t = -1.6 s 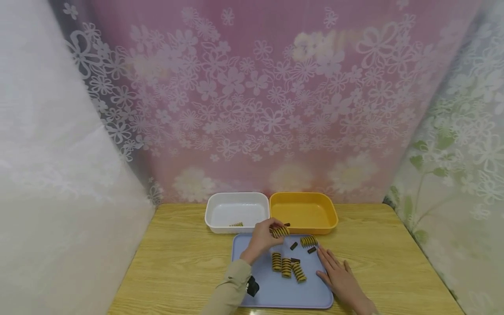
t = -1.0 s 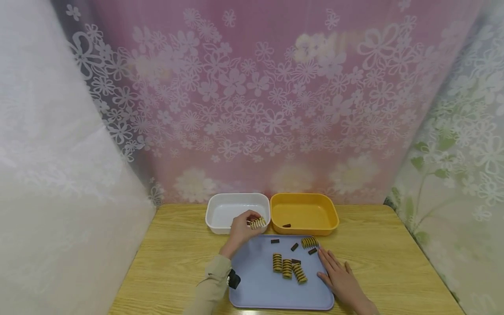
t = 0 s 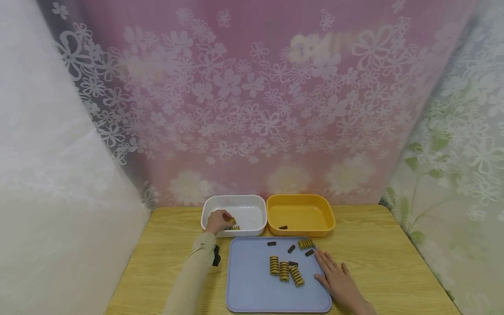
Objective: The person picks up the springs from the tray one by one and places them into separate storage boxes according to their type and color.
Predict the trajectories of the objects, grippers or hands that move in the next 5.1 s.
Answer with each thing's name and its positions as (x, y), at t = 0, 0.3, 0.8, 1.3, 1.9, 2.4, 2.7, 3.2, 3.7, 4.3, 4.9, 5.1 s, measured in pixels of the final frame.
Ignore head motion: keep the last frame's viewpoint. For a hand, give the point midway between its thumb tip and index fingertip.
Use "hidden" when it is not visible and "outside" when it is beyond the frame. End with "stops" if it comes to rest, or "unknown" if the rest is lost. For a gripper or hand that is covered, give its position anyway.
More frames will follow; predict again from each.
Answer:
small dark brown spring: (272, 243) (272, 243) (272, 243) (272, 243) (272, 243) (271, 245) (272, 245) (274, 242) (276, 233) (281, 219) hidden hidden
left hand: (237, 221) (238, 218) (249, 212) (266, 229) (278, 240) (281, 245) (282, 246) (282, 242) (285, 233) (290, 220) (293, 222) (292, 224)

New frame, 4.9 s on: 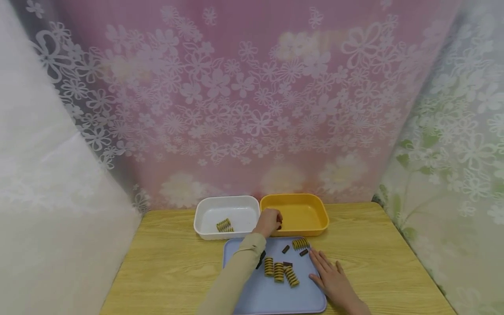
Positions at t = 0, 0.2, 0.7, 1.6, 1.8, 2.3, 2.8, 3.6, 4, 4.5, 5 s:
large yellow spring: (269, 266) (269, 266) (269, 266) (269, 266) (269, 266) (269, 266) (268, 263) (266, 259) (267, 256) (265, 249) (259, 240)
left hand: (286, 222) (286, 223) (286, 221) (289, 227) (287, 235) (280, 252) (276, 259) (273, 257) (277, 255) (275, 249) (270, 238)

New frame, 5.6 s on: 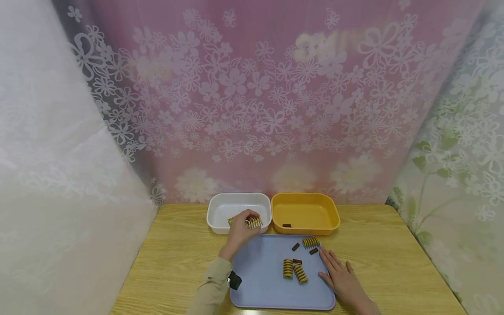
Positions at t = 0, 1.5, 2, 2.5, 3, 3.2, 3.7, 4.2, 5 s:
large yellow spring: (254, 223) (227, 220) stops
large yellow spring: (287, 269) (287, 269) (287, 269) (287, 269) (287, 269) (287, 269) (285, 264) (276, 257) (272, 249)
left hand: (265, 222) (235, 211) (258, 206) (269, 222) (284, 242) (292, 251) (292, 262) (284, 256) (283, 248)

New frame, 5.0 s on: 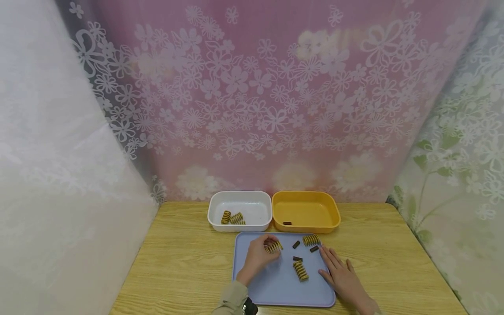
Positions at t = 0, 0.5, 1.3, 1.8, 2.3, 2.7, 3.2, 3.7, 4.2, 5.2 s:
large yellow spring: (273, 247) (268, 240) (257, 211) (257, 212) (260, 219) stops
large yellow spring: (301, 270) (301, 270) (301, 270) (301, 270) (301, 270) (301, 270) (301, 270) (301, 270) (301, 270) (288, 264)
left hand: (284, 246) (279, 239) (267, 210) (266, 212) (268, 220) (269, 209) (279, 215) (294, 236) (310, 258) (301, 267)

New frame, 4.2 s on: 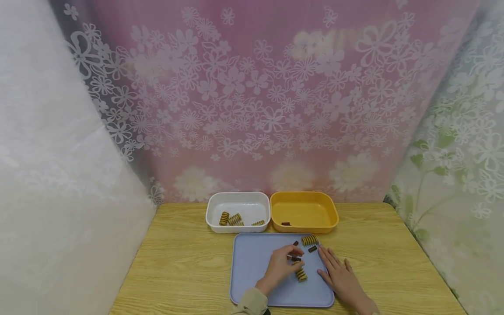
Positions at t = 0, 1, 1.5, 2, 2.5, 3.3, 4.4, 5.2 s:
large yellow spring: (301, 274) (286, 265) (275, 255) (273, 256) (271, 255) (271, 248) (258, 222) (254, 216)
left hand: (308, 258) (299, 267) (288, 254) (287, 255) (282, 254) (282, 248) (269, 220) (261, 215)

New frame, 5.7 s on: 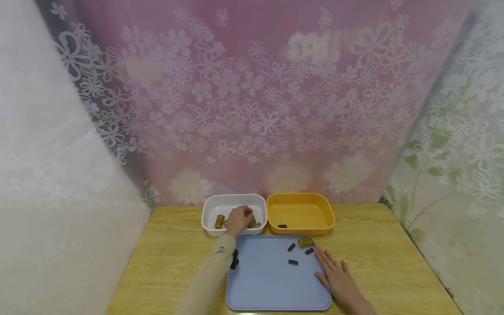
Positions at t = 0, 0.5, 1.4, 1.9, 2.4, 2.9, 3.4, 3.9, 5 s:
small dark brown spring: (291, 247) (291, 247) (291, 247) (291, 246) (293, 247) (291, 245) (289, 235) (287, 225) (286, 216)
left hand: (258, 213) (270, 209) (292, 239) (298, 244) (301, 249) (299, 245) (297, 236) (295, 226) (293, 218)

